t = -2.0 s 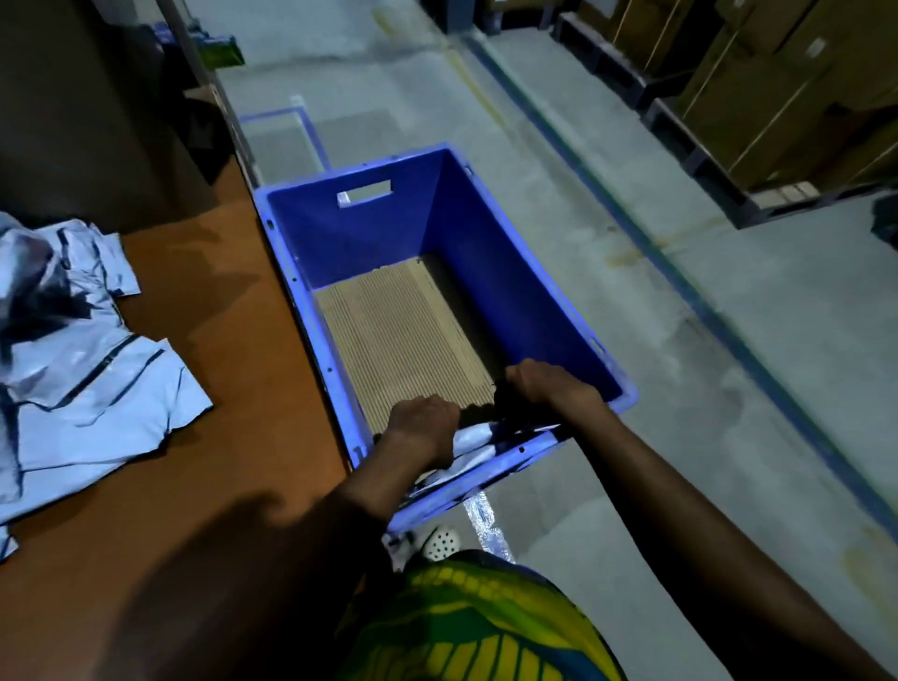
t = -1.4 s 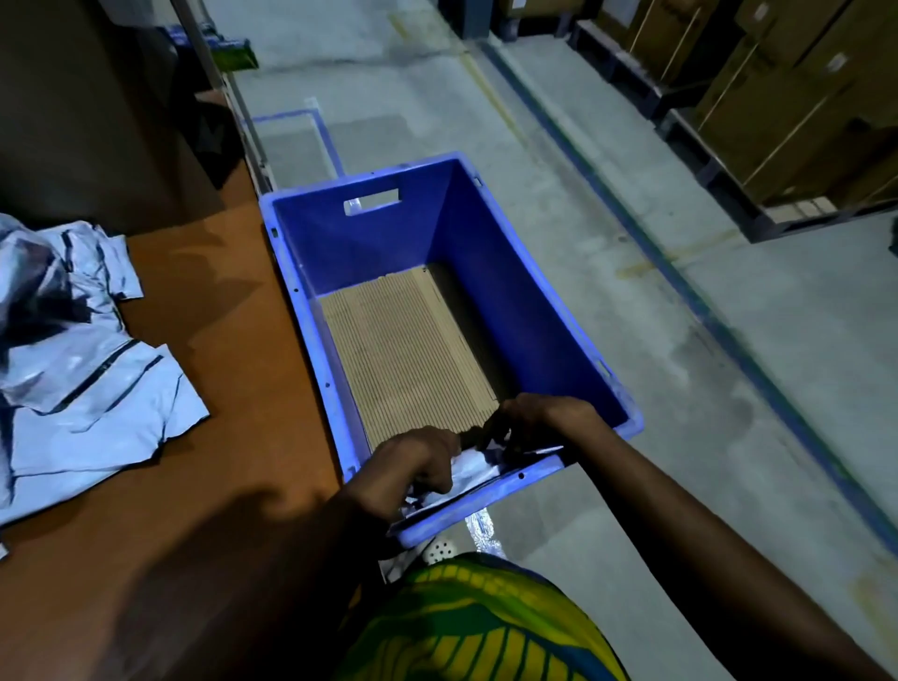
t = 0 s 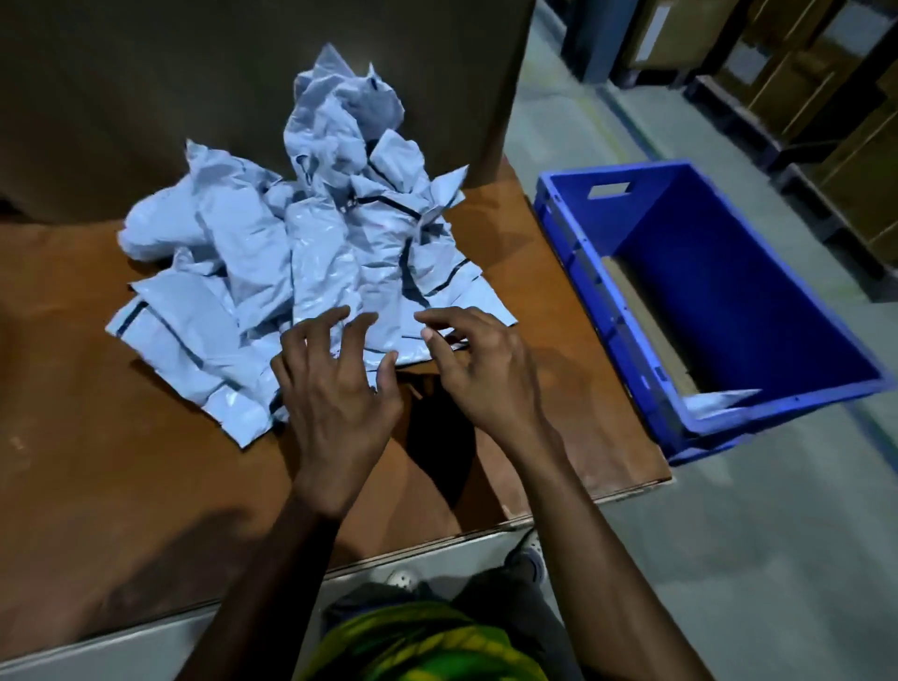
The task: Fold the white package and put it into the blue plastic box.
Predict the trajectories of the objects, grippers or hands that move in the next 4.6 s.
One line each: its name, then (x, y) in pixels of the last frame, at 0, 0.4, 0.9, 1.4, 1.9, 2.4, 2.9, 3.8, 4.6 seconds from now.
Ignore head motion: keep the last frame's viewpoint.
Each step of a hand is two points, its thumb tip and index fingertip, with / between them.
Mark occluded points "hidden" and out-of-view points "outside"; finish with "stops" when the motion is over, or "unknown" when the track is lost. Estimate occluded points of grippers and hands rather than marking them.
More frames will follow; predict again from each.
white plastic package: (321, 267) (361, 273) (514, 406) (516, 406) (524, 426) (518, 438) (517, 419) (504, 370) (501, 393)
left hand: (382, 354)/(367, 321) (354, 359)/(373, 326) (453, 450)/(477, 450) (507, 424)/(485, 399) (517, 419)/(504, 392) (508, 469)/(477, 412) (485, 447)/(462, 391) (430, 402)/(435, 384) (492, 398)/(481, 362)
right hand: (430, 330)/(422, 316) (460, 334)/(451, 318) (560, 411)/(550, 394) (537, 410)/(536, 401) (536, 421)/(530, 395) (529, 456)/(544, 413) (528, 429)/(547, 392) (462, 426)/(472, 426) (506, 388)/(509, 356)

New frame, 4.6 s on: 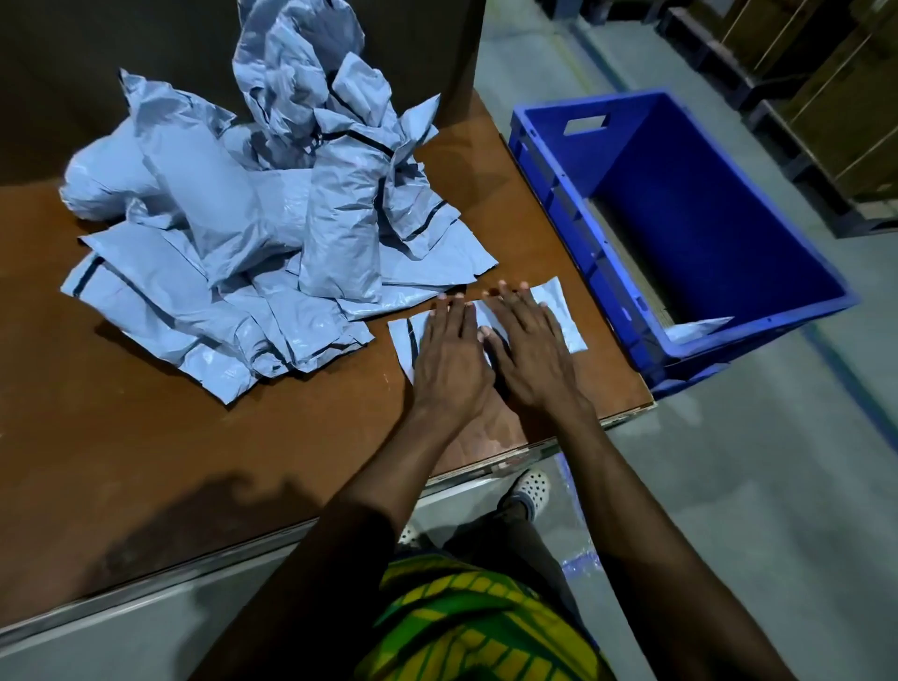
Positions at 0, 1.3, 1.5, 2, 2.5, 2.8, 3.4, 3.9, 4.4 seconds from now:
white plastic package: (485, 331) (487, 333) (486, 332) (492, 353) (482, 350) (483, 353) stops
left hand: (477, 338)/(464, 304) (479, 326)/(466, 285) (472, 338)/(465, 297) (480, 370)/(459, 324) (434, 418)/(452, 381) (468, 360)/(464, 316) (466, 362)/(458, 318) (435, 351)/(423, 311) (396, 357)/(399, 339)
right hand: (490, 327)/(491, 296) (489, 322)/(482, 291) (488, 331)/(484, 298) (508, 356)/(496, 298) (524, 383)/(535, 364) (479, 346)/(482, 313) (482, 353)/(492, 313) (454, 355)/(455, 320) (495, 348)/(505, 318)

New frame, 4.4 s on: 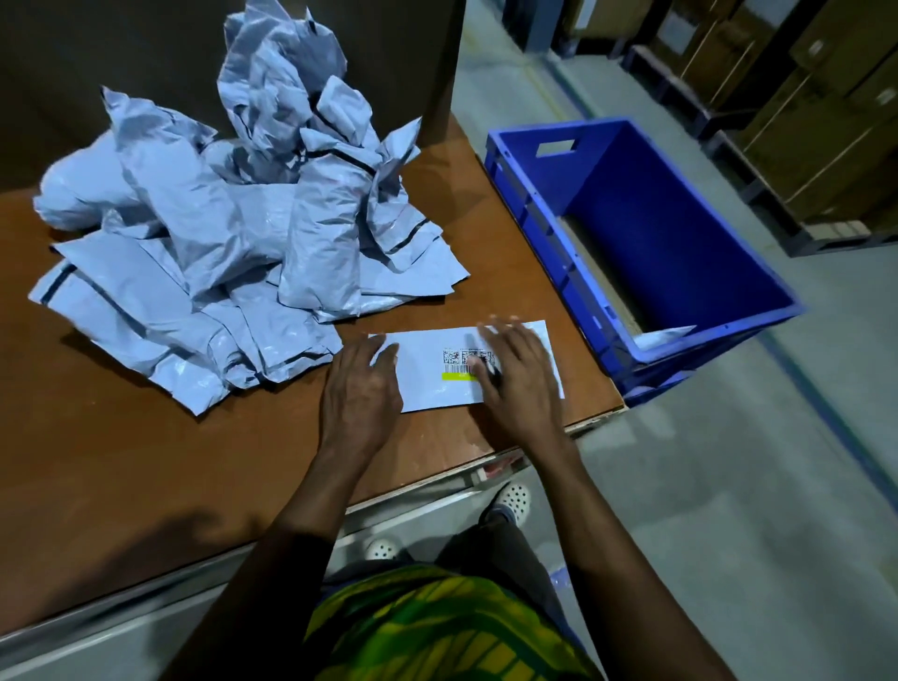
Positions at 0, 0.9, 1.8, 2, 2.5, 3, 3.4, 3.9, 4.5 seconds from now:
white plastic package: (460, 366) (461, 367) (481, 357) (474, 356) (474, 358) (475, 353) (470, 352) (478, 357) (460, 373)
left hand: (378, 365)/(381, 348) (379, 401)/(372, 392) (439, 360)/(433, 313) (447, 344)/(439, 312) (461, 362)/(452, 319) (463, 358)/(454, 315) (456, 399)/(450, 380) (421, 301)/(438, 284) (444, 375)/(434, 334)
right hand: (475, 354)/(484, 326) (388, 362)/(380, 325) (457, 352)/(452, 321) (481, 343)/(481, 320) (494, 362)/(503, 323) (493, 348)/(508, 313) (509, 381)/(515, 381) (526, 292)/(536, 294) (463, 372)/(471, 334)

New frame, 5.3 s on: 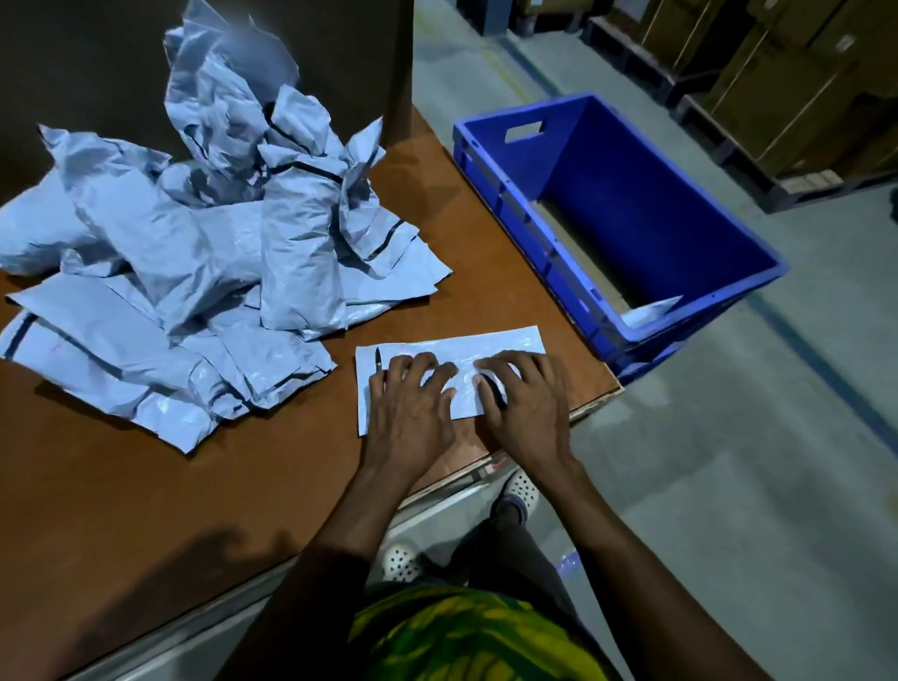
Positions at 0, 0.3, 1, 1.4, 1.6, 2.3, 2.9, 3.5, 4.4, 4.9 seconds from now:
white plastic package: (453, 376) (454, 375) (449, 384) (446, 379) (448, 366) (662, 198) (607, 295) (614, 330) (646, 305) (646, 305)
left hand: (444, 393)/(449, 373) (418, 387)/(415, 366) (420, 428)/(424, 418) (431, 425)/(433, 422) (443, 393)/(439, 389) (630, 170)/(633, 157) (599, 288)/(587, 272) (606, 326)/(602, 318) (516, 215)/(524, 202) (318, 277)/(296, 249)
right hand: (486, 374)/(487, 363) (455, 367)/(455, 355) (492, 414)/(494, 396) (489, 418)/(492, 397) (512, 390)/(502, 376) (741, 164)/(730, 155) (657, 250)/(650, 251) (654, 303)/(631, 300) (571, 218)/(561, 215) (320, 212)/(323, 192)

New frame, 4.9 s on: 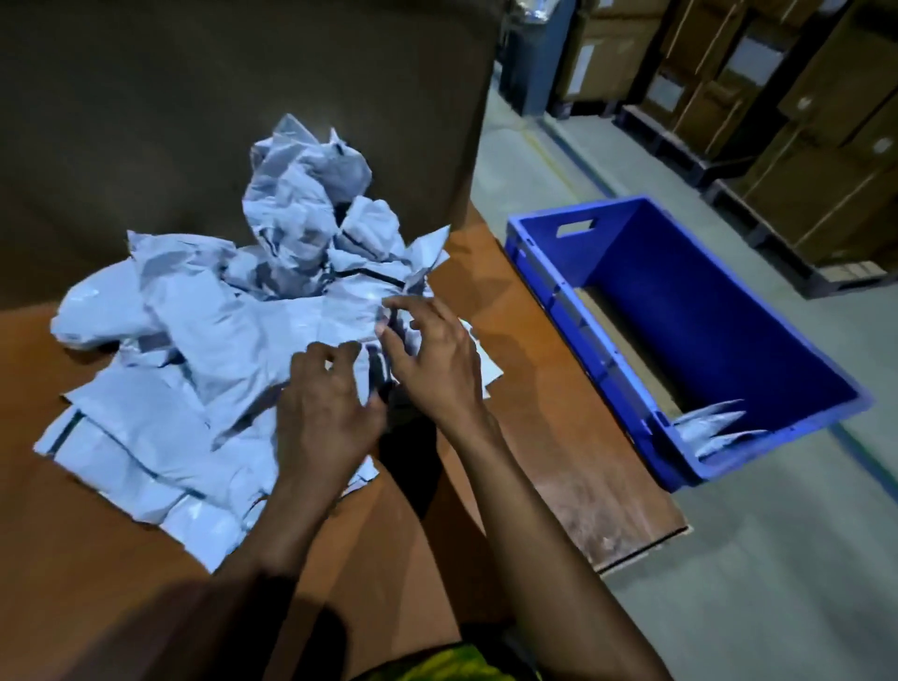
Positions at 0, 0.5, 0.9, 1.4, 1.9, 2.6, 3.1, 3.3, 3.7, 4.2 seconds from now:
white plastic package: (359, 326) (438, 334) (525, 429) (523, 435) (525, 432) (514, 462) (506, 463) stops
left hand: (371, 385)/(352, 353) (402, 415)/(408, 364) (482, 484)/(506, 440) (510, 457)/(502, 401) (506, 453)/(501, 395) (499, 473)/(501, 419) (559, 490)/(571, 439) (561, 491)/(572, 438) (548, 477)/(551, 422) (497, 481)/(493, 425)
right hand: (382, 324)/(387, 303) (462, 338)/(469, 339) (570, 438)/(578, 442) (533, 436)/(549, 399) (531, 427)/(544, 395) (602, 502)/(613, 491) (609, 493)/(607, 514) (610, 499)/(616, 506) (615, 501)/(628, 501) (516, 473)/(536, 430)

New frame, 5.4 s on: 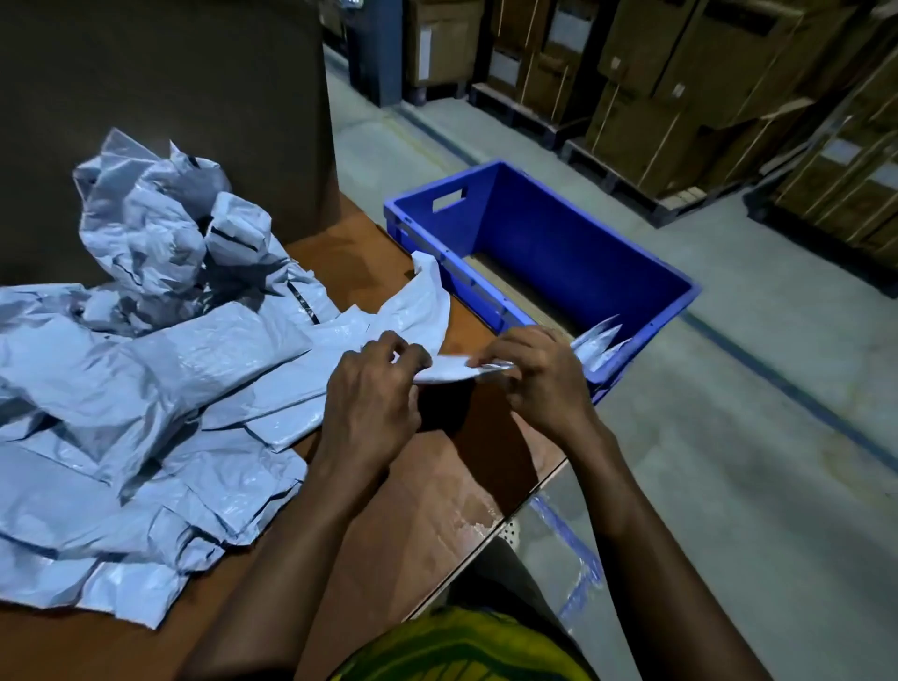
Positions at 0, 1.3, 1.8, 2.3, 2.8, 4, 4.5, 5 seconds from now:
white plastic package: (452, 368) (462, 425) (443, 429) (458, 430) (452, 426) (459, 422) (457, 424) (449, 432)
left hand: (406, 388)/(418, 359) (448, 427)/(440, 386) (406, 426)/(381, 390) (380, 474)/(379, 457) (372, 449)/(379, 433) (343, 430)/(360, 421) (449, 430)/(426, 387) (445, 445)/(418, 394)
right hand: (493, 372)/(479, 356) (483, 418)/(497, 382) (454, 431)/(461, 391) (398, 423)/(372, 410) (448, 417)/(443, 397) (387, 468)/(397, 472) (475, 403)/(468, 381) (462, 425)/(467, 388)

